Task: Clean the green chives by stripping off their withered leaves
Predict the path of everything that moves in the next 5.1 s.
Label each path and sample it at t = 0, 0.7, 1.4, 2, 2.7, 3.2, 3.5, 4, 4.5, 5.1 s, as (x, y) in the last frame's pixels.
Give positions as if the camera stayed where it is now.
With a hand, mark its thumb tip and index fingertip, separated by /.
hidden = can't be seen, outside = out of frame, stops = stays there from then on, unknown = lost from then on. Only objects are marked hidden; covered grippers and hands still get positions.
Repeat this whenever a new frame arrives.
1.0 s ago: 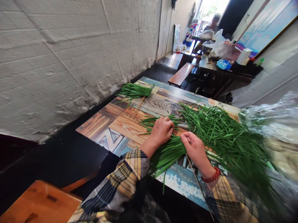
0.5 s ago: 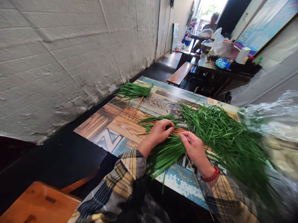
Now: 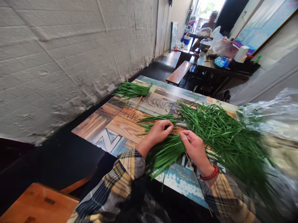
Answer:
left hand: (172, 127)/(173, 131) (173, 129)/(174, 133) (174, 130)/(175, 133) (174, 131)/(176, 134) (176, 133)/(176, 137) (173, 128)/(174, 131) (168, 123)/(169, 124) (170, 126)/(169, 128) (170, 126)/(172, 126) (172, 128)/(172, 132)
right hand: (180, 134)/(178, 136) (180, 135)/(178, 135) (180, 135)/(178, 135) (180, 134)/(178, 135) (189, 132)/(179, 131) (179, 135)/(178, 136) (179, 135)/(178, 138) (179, 135)/(178, 137) (179, 135)/(178, 137) (181, 134)/(179, 136)

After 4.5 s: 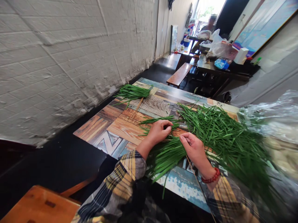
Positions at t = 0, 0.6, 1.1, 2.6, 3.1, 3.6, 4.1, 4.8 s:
left hand: (171, 128)/(173, 128) (173, 130)/(173, 135) (175, 132)/(177, 135) (175, 133)/(176, 136) (176, 134)/(175, 136) (177, 133)/(173, 136) (177, 134)/(176, 138) (181, 136)/(180, 137)
right hand: (180, 137)/(179, 139) (182, 136)/(180, 138) (181, 136)/(180, 137) (181, 137)/(177, 136) (181, 136)/(182, 129) (181, 136)/(179, 132) (182, 135)/(180, 134) (188, 133)/(183, 133)

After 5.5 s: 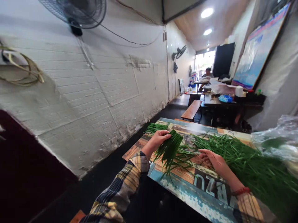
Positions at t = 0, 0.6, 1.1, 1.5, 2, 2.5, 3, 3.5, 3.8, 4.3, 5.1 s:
bunch of green chives on a bamboo skewer: (170, 147) (175, 154) (191, 146) (169, 160) (165, 162) (167, 166) (168, 182) (172, 189) (181, 171) (183, 171) (184, 163)
left hand: (174, 136)/(172, 137) (178, 142)/(178, 143) (164, 145)/(165, 143) (172, 154)/(176, 154) (163, 151)/(169, 153) (165, 154)/(171, 157) (171, 173)/(176, 174) (179, 181)/(182, 182) (168, 153)/(169, 151) (172, 140)/(173, 140) (184, 142)/(184, 144)
right hand: (206, 151)/(199, 152) (178, 137)/(178, 135) (195, 130)/(195, 130) (171, 144)/(171, 142) (175, 152)/(176, 155) (177, 154)/(177, 159) (181, 173)/(180, 165) (180, 170)/(179, 171) (192, 156)/(191, 158) (192, 157)/(191, 160) (192, 150)/(192, 154)

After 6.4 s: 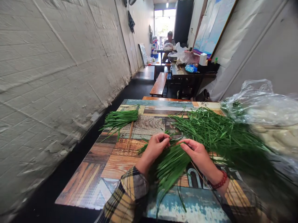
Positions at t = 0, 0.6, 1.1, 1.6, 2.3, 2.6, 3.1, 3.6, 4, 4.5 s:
left hand: (172, 139)/(171, 141) (164, 131)/(161, 134) (164, 139)/(166, 138) (174, 142)/(174, 145) (168, 143)/(168, 143) (169, 142)/(170, 142) (175, 144)/(177, 145) (175, 144)/(177, 145) (174, 144)/(176, 146) (176, 148)/(179, 151)
right hand: (181, 145)/(178, 145) (179, 149)/(176, 147) (180, 150)/(176, 148) (180, 148)/(176, 147) (178, 151)/(175, 150) (179, 149)/(176, 148) (180, 147)/(176, 146) (180, 147)/(176, 146) (180, 146)/(178, 139) (180, 148)/(179, 145)

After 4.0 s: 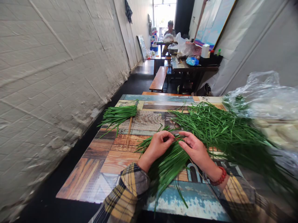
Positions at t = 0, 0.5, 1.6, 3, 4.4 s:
left hand: (174, 139)/(175, 141) (176, 143)/(178, 146) (166, 137)/(169, 137) (172, 139)/(177, 139) (144, 154)/(144, 146)
right hand: (180, 142)/(177, 134) (179, 143)/(178, 140) (178, 143)/(176, 141) (179, 143)/(176, 141) (187, 135)/(182, 135)

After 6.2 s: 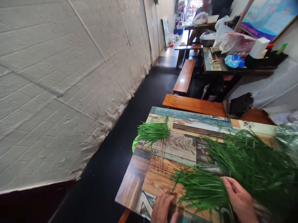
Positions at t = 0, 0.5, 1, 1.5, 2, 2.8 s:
bunch of green chives on a bamboo skewer: (206, 190) (205, 190) outside (146, 166) (148, 147) (143, 134)

